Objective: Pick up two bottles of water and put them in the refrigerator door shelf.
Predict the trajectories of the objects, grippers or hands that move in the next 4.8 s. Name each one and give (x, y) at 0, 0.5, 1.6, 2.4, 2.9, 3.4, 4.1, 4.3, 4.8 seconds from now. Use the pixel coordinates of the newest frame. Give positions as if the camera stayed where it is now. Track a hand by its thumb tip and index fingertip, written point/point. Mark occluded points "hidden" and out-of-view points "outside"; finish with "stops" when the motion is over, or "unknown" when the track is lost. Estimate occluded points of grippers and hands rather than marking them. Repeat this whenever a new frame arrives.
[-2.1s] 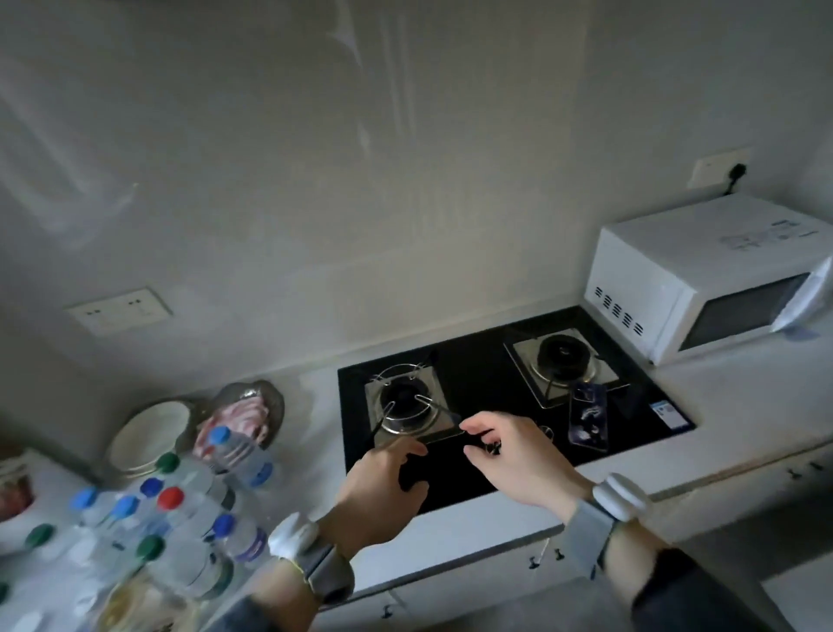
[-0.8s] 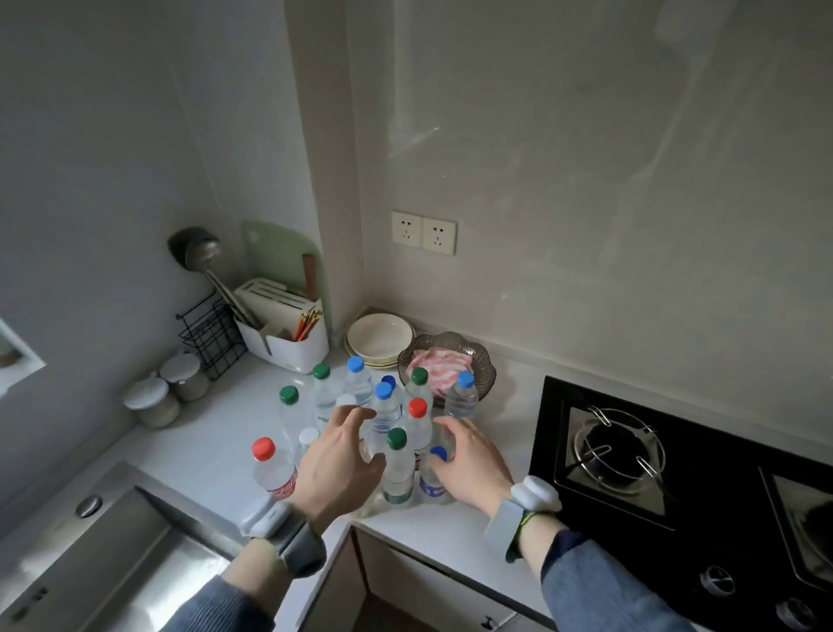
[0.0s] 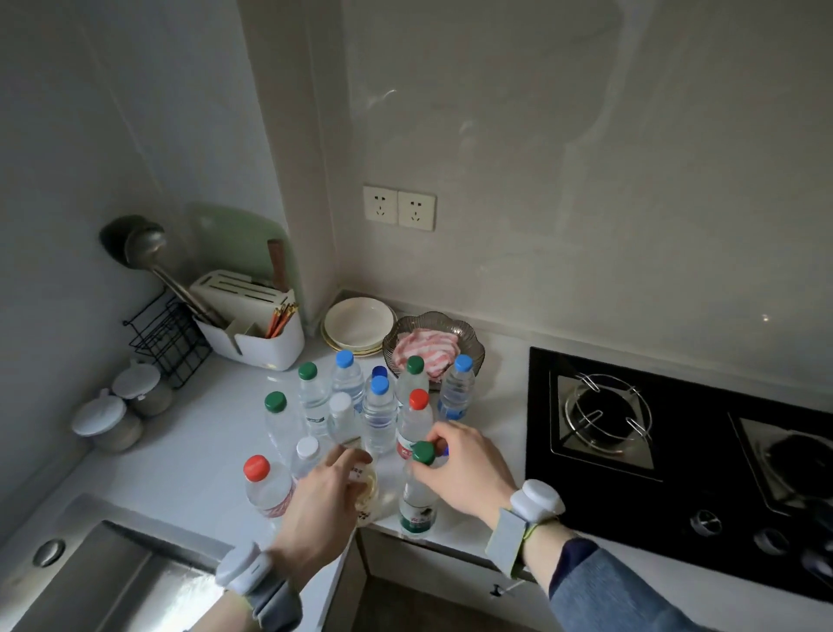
amber drink bottle with white cap: (363, 490) (522, 517) outside hidden hidden hidden hidden hidden hidden
green-capped water bottle: (419, 491) (577, 545) hidden hidden hidden hidden hidden hidden hidden
left hand: (353, 488)/(372, 461) (540, 503)/(561, 478) unknown
right hand: (412, 460)/(434, 454) (605, 524)/(625, 522) unknown

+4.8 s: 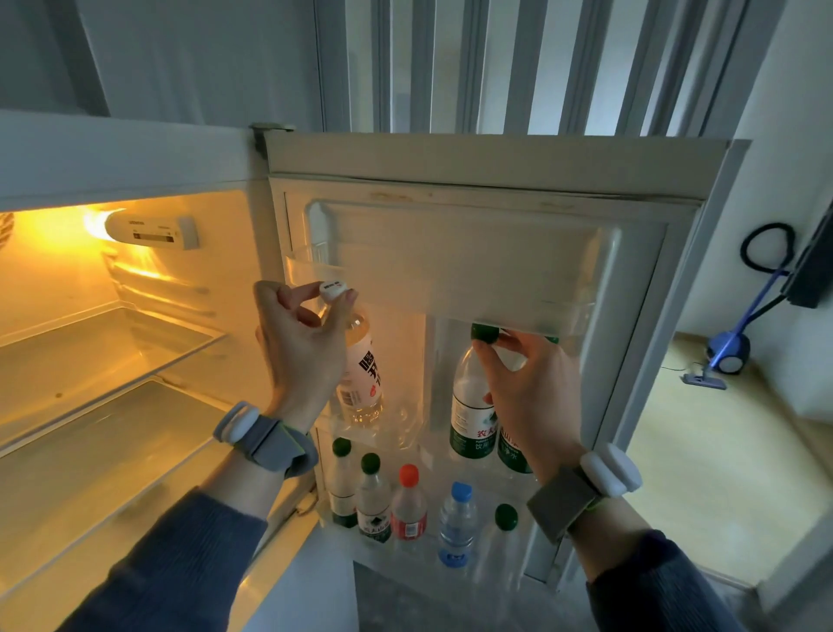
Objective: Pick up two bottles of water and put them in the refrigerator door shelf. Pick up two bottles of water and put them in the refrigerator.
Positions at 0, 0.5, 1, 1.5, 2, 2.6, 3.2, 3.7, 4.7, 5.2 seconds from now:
amber drink bottle with white cap: (357, 362) (360, 356) (375, 368) (379, 364) (404, 361) (397, 367) (406, 361) stops
left hand: (349, 293)/(301, 304) (351, 299)/(315, 311) (377, 306)/(349, 326) (396, 322)/(345, 301) (428, 345)/(396, 316) (415, 388)/(373, 343) outside/(228, 603) unknown
right hand: (482, 332)/(488, 331) (484, 338)/(501, 324) (485, 339)/(497, 324) (485, 338)/(495, 325) (484, 339)/(495, 326) (468, 384)/(469, 374) (277, 579)/(253, 555) unknown

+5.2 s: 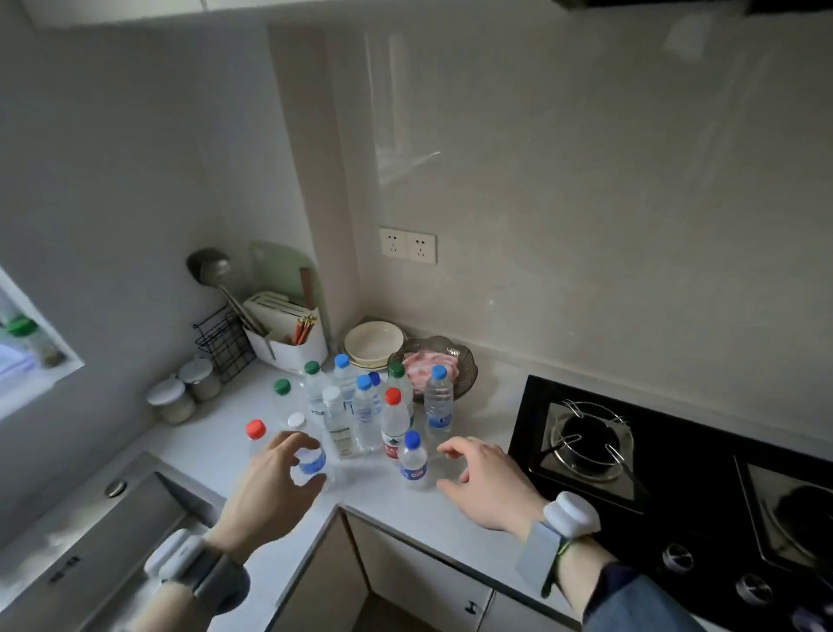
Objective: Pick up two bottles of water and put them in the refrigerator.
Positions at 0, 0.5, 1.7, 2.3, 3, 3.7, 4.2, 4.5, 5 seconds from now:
red-capped Coca-Cola bottle: (260, 446) (260, 446) (441, 451) outside outside hidden hidden hidden hidden
white-capped bottle with blue label: (307, 450) (307, 450) (496, 501) outside hidden hidden hidden hidden hidden
left hand: (325, 479)/(319, 450) (254, 441)/(245, 406) (453, 416)/(457, 402) outside unknown
right hand: (439, 477)/(437, 450) (318, 443)/(318, 403) (506, 462)/(507, 448) outside unknown

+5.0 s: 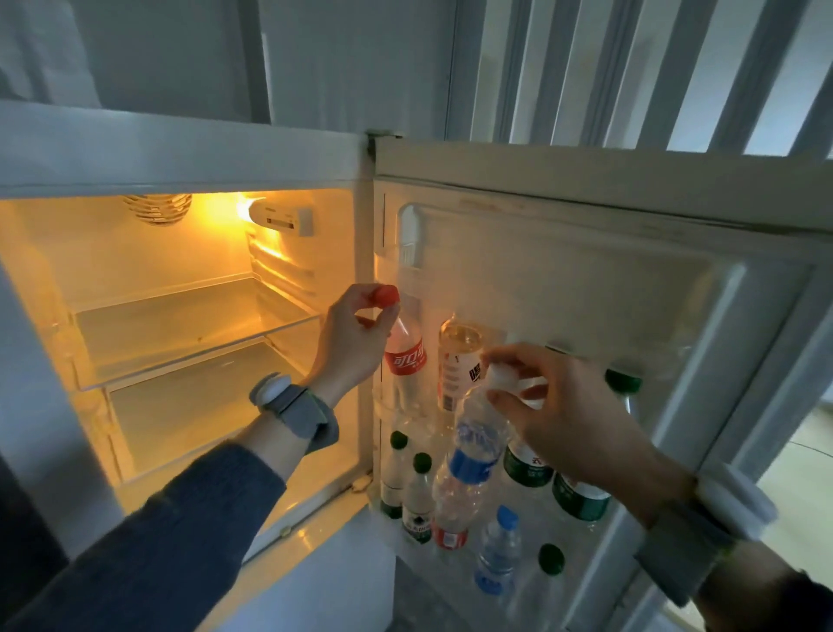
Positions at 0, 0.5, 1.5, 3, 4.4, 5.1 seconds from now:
red-capped Coca-Cola bottle: (404, 351) (401, 353) (376, 334) (387, 339) (391, 332) (292, 314)
white-capped bottle with blue label: (475, 450) (473, 452) (470, 447) (468, 452) (472, 436) (418, 431)
left hand: (395, 302)/(386, 288) (403, 295)/(389, 289) (364, 284)/(355, 293) (385, 284)/(378, 290) (409, 328)/(376, 292) (314, 311)/(279, 287)
right hand: (488, 390)/(483, 350) (482, 392)/(475, 353) (474, 388)/(467, 349) (473, 394)/(468, 357) (477, 375)/(473, 343) (417, 369)/(413, 338)

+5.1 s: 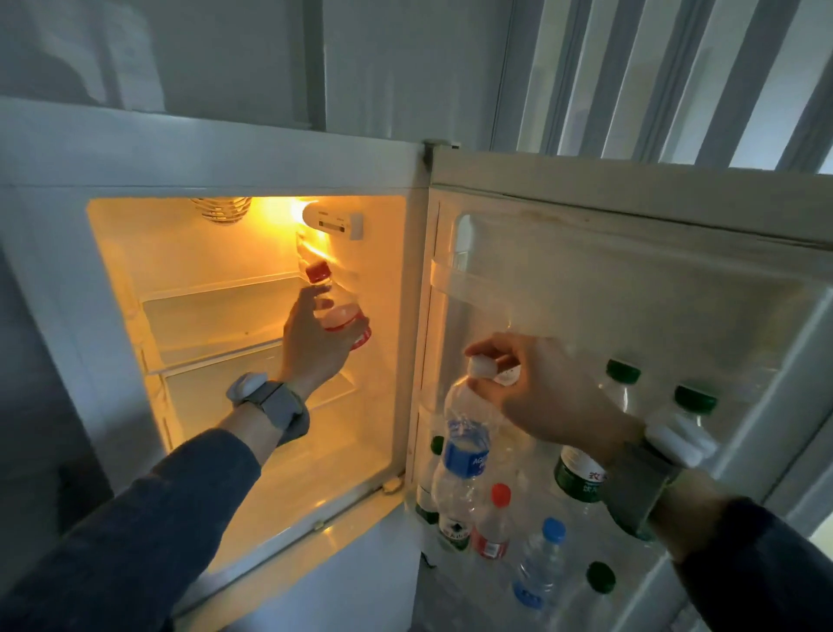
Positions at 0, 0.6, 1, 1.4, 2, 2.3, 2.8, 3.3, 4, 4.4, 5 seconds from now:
red-capped Coca-Cola bottle: (342, 317) (284, 375) (294, 378) (321, 372) (330, 372) (335, 368) (331, 367) (323, 373) stops
white-capped bottle with blue label: (466, 440) (408, 444) (398, 431) (389, 415) (387, 413) (394, 420) (389, 422) (396, 417) (433, 384) (434, 377) (425, 362)
left hand: (364, 316)/(332, 290) (311, 376)/(284, 359) (312, 394)/(313, 364) (324, 396)/(335, 371) (343, 395)/(342, 374) (339, 402)/(344, 369) (317, 407)/(335, 369) (313, 409)/(326, 378) (447, 417)/(438, 359) (437, 399)/(435, 350) (425, 384)/(416, 342)
right hand: (468, 379)/(464, 348) (403, 391)/(397, 364) (392, 384)/(388, 357) (397, 381)/(393, 357) (398, 389)/(398, 369) (405, 397)/(406, 377) (422, 405)/(427, 388) (437, 409)/(444, 388) (472, 383)/(475, 338) (521, 391)/(506, 367) (536, 397)/(520, 381)

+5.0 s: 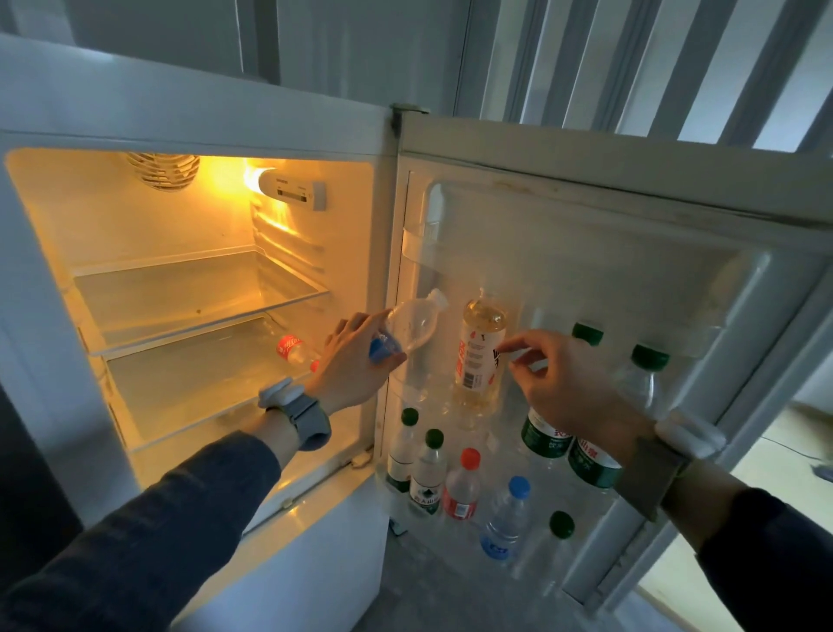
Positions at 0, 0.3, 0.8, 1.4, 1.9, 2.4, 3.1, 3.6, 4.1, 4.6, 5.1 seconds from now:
white-capped bottle with blue label: (401, 331) (416, 315) (424, 316) (434, 334) (426, 332) (431, 329) (431, 330) (415, 323) (383, 327) (392, 322) (425, 329)
left hand: (401, 352)/(392, 311) (424, 330)/(413, 313) (437, 320)/(432, 303) (445, 323)/(433, 316) (429, 309)/(424, 309) (431, 306)/(425, 304) (436, 304)/(416, 299) (419, 315)/(397, 303) (390, 339)/(376, 310) (393, 325)/(375, 314) (434, 330)/(410, 317)
right hand: (513, 360)/(497, 346) (494, 358)/(485, 339) (492, 382)/(481, 366) (521, 419)/(522, 386) (503, 449)/(507, 409) (501, 446)/(504, 410) (485, 396)/(492, 364) (453, 365)/(508, 315) (456, 380)/(504, 320) (460, 378)/(507, 321) (462, 371)/(513, 312)

